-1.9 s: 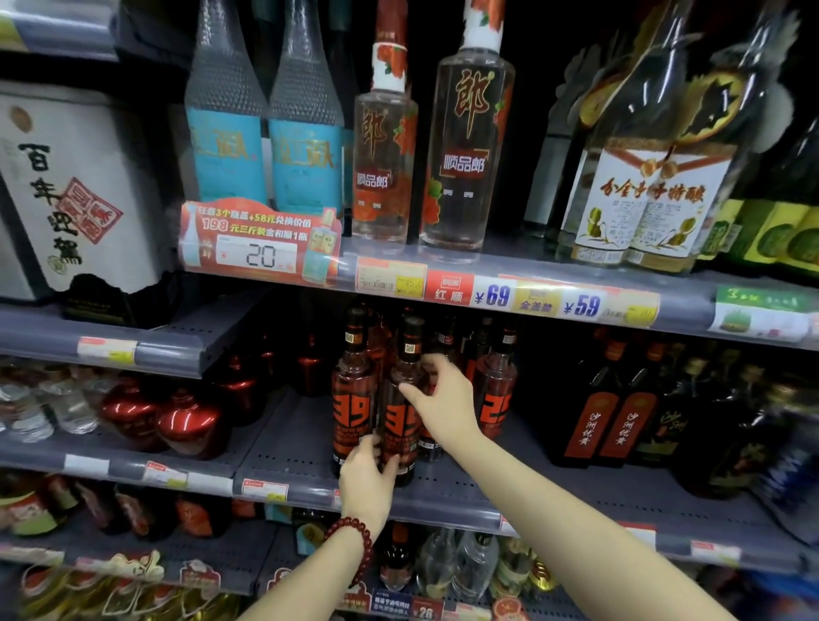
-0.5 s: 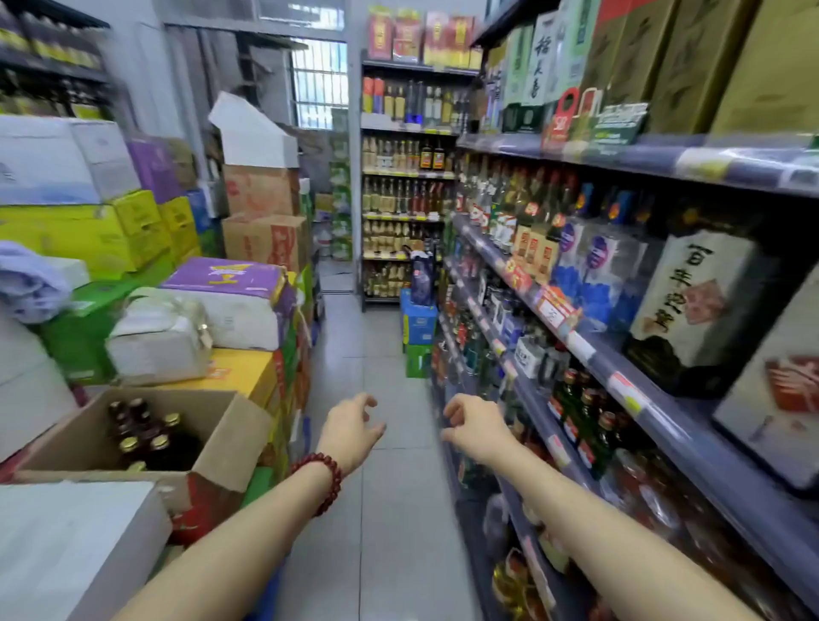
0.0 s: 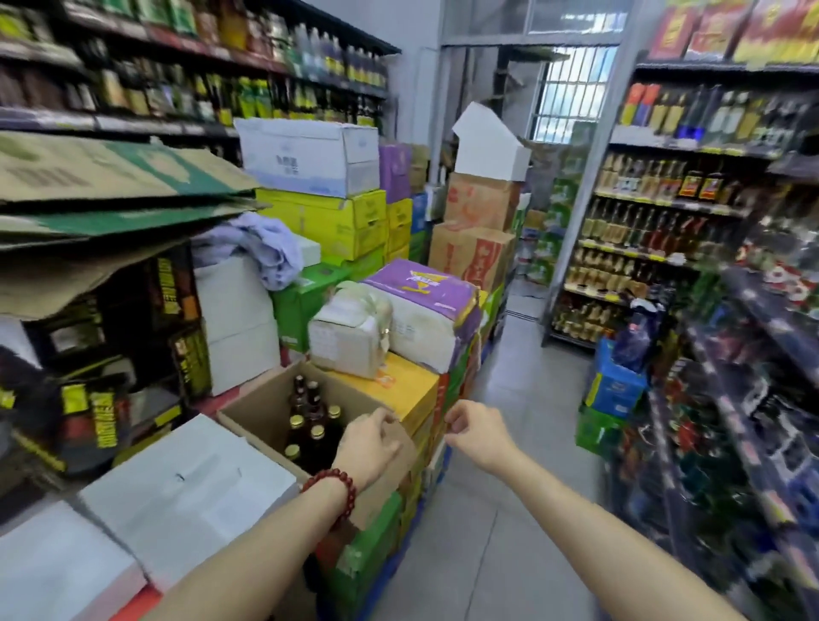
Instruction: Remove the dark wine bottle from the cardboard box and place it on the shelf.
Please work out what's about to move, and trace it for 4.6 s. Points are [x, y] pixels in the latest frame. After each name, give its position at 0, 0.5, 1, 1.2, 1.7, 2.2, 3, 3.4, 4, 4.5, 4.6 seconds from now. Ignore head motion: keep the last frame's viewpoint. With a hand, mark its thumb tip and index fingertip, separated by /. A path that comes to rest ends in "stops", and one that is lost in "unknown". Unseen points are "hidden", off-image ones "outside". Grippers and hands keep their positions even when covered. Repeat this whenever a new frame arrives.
dark bottle with red 39 label: [315, 408] [315, 408] [315, 408] [315, 408] [315, 410] [312, 383] [341, 282] [366, 262] [459, 277] [684, 356] [743, 387]
left hand: [400, 437]/[392, 417] [322, 392]/[310, 385] [271, 404]/[251, 404] [270, 417]/[243, 416] [270, 426]/[244, 418] [279, 420]/[245, 412] [360, 319]/[337, 304] [387, 290]/[361, 275] [469, 312]/[464, 288] [707, 406]/[690, 363] [777, 451]/[748, 394]
right hand: [445, 434]/[446, 422] [360, 374]/[357, 368] [322, 376]/[320, 372] [319, 387]/[319, 377] [306, 402]/[306, 387] [302, 375]/[306, 366] [316, 224]/[320, 222] [348, 218]/[347, 212] [463, 210]/[466, 212] [730, 241]/[737, 247] [806, 264]/[805, 266]

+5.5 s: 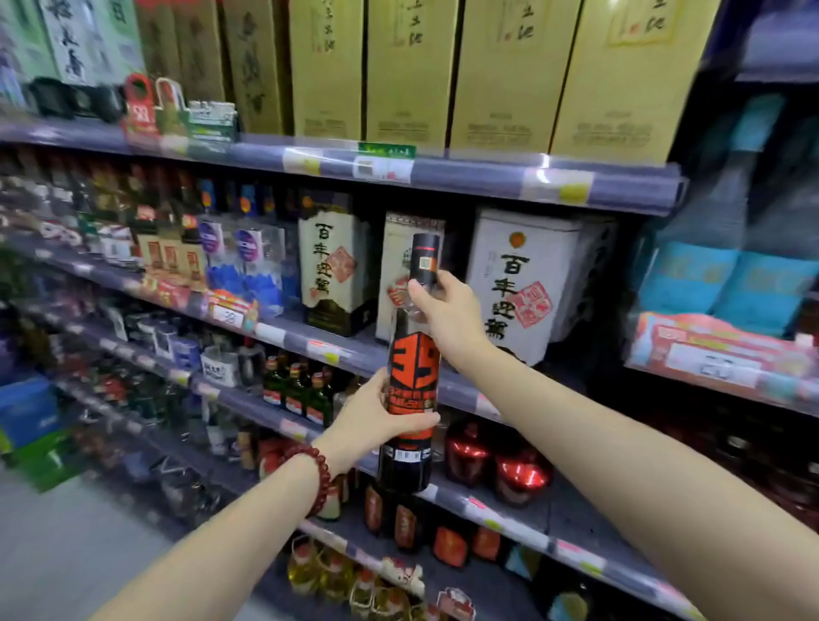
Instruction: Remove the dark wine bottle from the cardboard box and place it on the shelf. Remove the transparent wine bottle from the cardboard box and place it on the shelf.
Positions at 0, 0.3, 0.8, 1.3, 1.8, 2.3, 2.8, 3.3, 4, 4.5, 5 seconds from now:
dark bottle with red 39 label: [412, 378] [566, 425] [803, 559] outside outside outside outside outside outside hidden hidden
left hand: [437, 420]/[420, 381] [593, 481]/[563, 430] outside/[768, 549] outside outside outside/[781, 530] outside/[784, 539] outside/[812, 552] [537, 502]/[528, 487] [138, 552]/[131, 538] outside
right hand: [408, 280]/[411, 276] [567, 317]/[564, 313] [788, 435]/[776, 431] outside outside outside outside outside [595, 507]/[585, 496] [231, 506]/[230, 500] outside

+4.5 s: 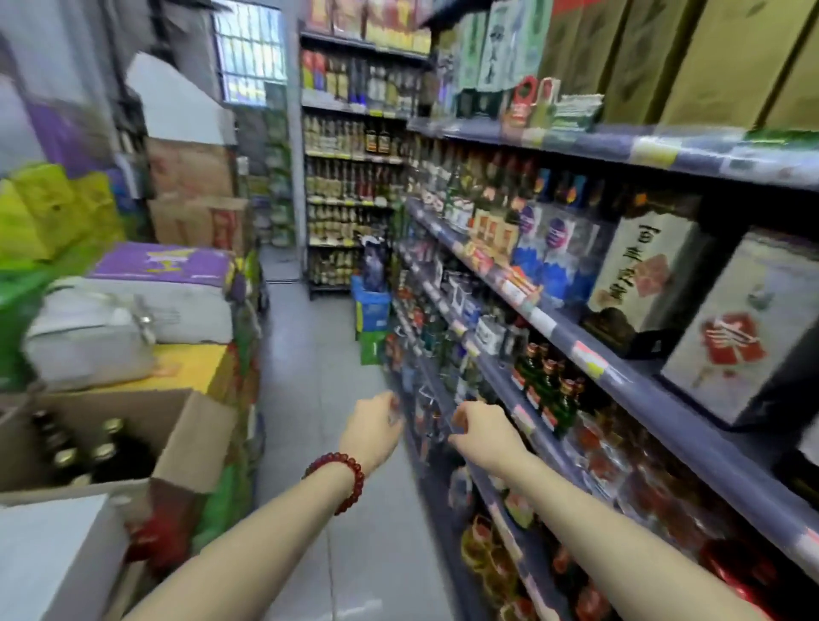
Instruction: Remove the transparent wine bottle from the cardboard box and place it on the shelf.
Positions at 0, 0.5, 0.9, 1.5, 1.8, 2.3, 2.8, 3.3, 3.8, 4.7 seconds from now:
left hand: [395, 418]/[395, 408] [194, 381]/[184, 380] [140, 355]/[128, 352] [148, 343]/[135, 340] [148, 348]/[135, 346] [60, 418]/[47, 419] [1, 462]/outside [13, 444]/outside [3, 450]/outside [15, 466]/outside
right hand: [456, 434]/[456, 430] [259, 368]/[253, 367] [193, 340]/[186, 336] [192, 328]/[181, 323] [194, 334]/[184, 329] [142, 386]/[132, 385] [120, 402]/[114, 402] [85, 392]/[74, 394] [60, 404]/[46, 399] [33, 409]/[20, 399]

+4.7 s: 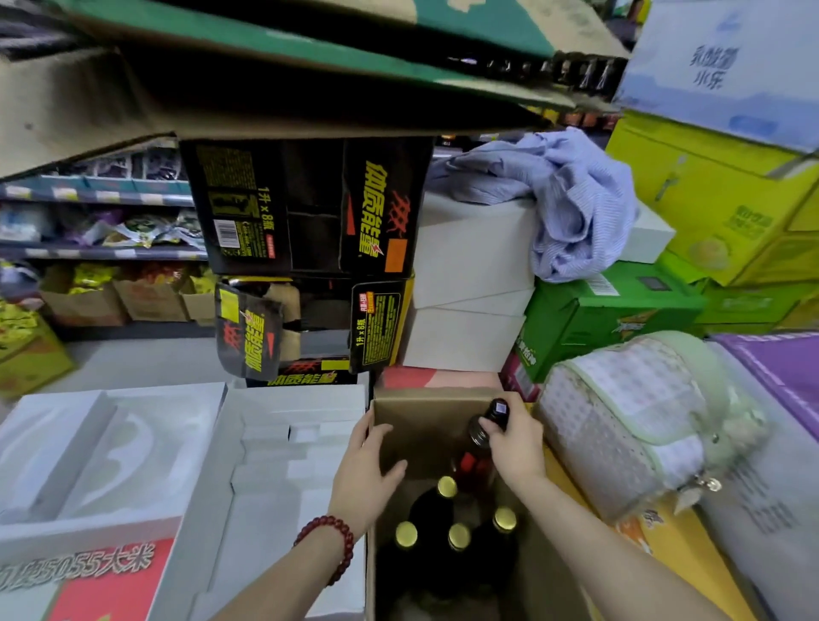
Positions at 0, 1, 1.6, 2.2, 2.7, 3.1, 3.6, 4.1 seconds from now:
clear bottle with red 19 label: [477, 451] [586, 447] hidden hidden hidden hidden hidden hidden
left hand: [406, 456]/[394, 421] [611, 536]/[592, 430] unknown
right hand: [483, 423]/[492, 401] [671, 283]/[724, 265] unknown

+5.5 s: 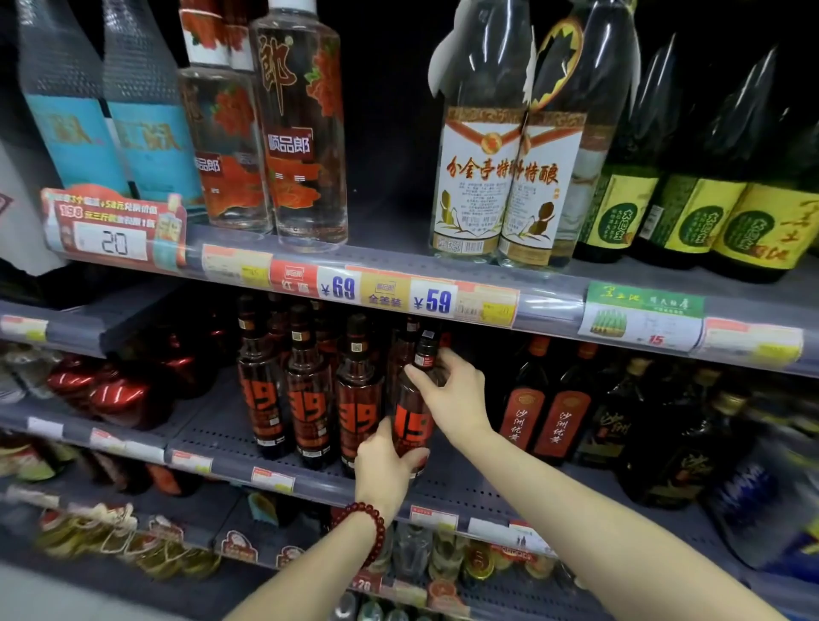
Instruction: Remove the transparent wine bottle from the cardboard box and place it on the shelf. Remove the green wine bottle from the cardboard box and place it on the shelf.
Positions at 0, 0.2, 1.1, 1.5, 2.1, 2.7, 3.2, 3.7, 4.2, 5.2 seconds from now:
clear bottle with red 19 label: [415, 412] [423, 412] [405, 422] [352, 447] stops
left hand: [427, 446]/[403, 421] [436, 448]/[412, 419] [379, 475]/[376, 458] [169, 454]/[177, 429] outside outside unknown
right hand: [406, 365]/[413, 361] [414, 372]/[421, 365] [402, 445]/[418, 395] [212, 410]/[224, 388] outside outside unknown

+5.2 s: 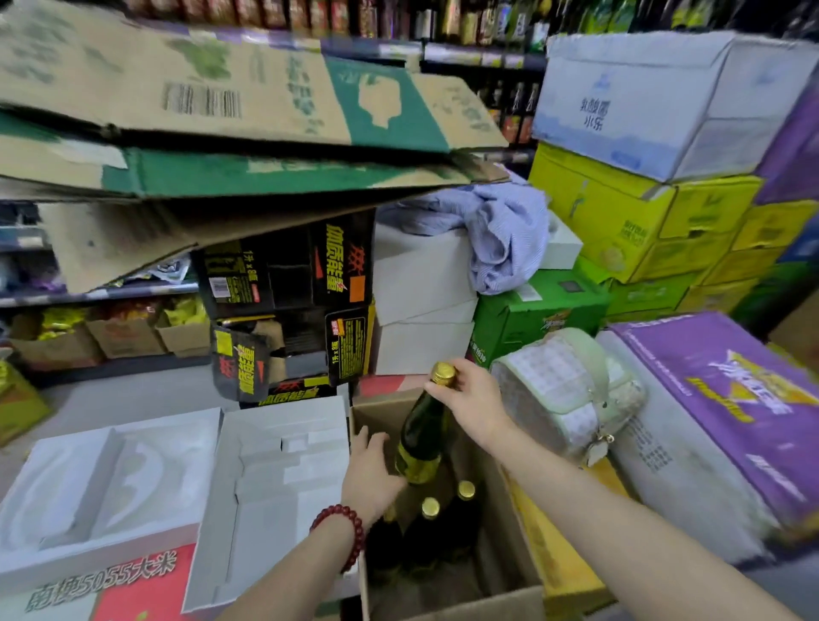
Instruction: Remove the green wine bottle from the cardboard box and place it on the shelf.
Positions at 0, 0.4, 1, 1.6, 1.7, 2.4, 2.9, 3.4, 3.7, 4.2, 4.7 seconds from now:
green bottle with yellow label: [424, 433] [484, 422] outside hidden hidden hidden hidden hidden hidden hidden hidden
left hand: [413, 472]/[389, 432] [482, 505]/[460, 412] outside unknown
right hand: [422, 386]/[429, 376] [498, 335]/[499, 329] [688, 527]/[747, 497] unknown

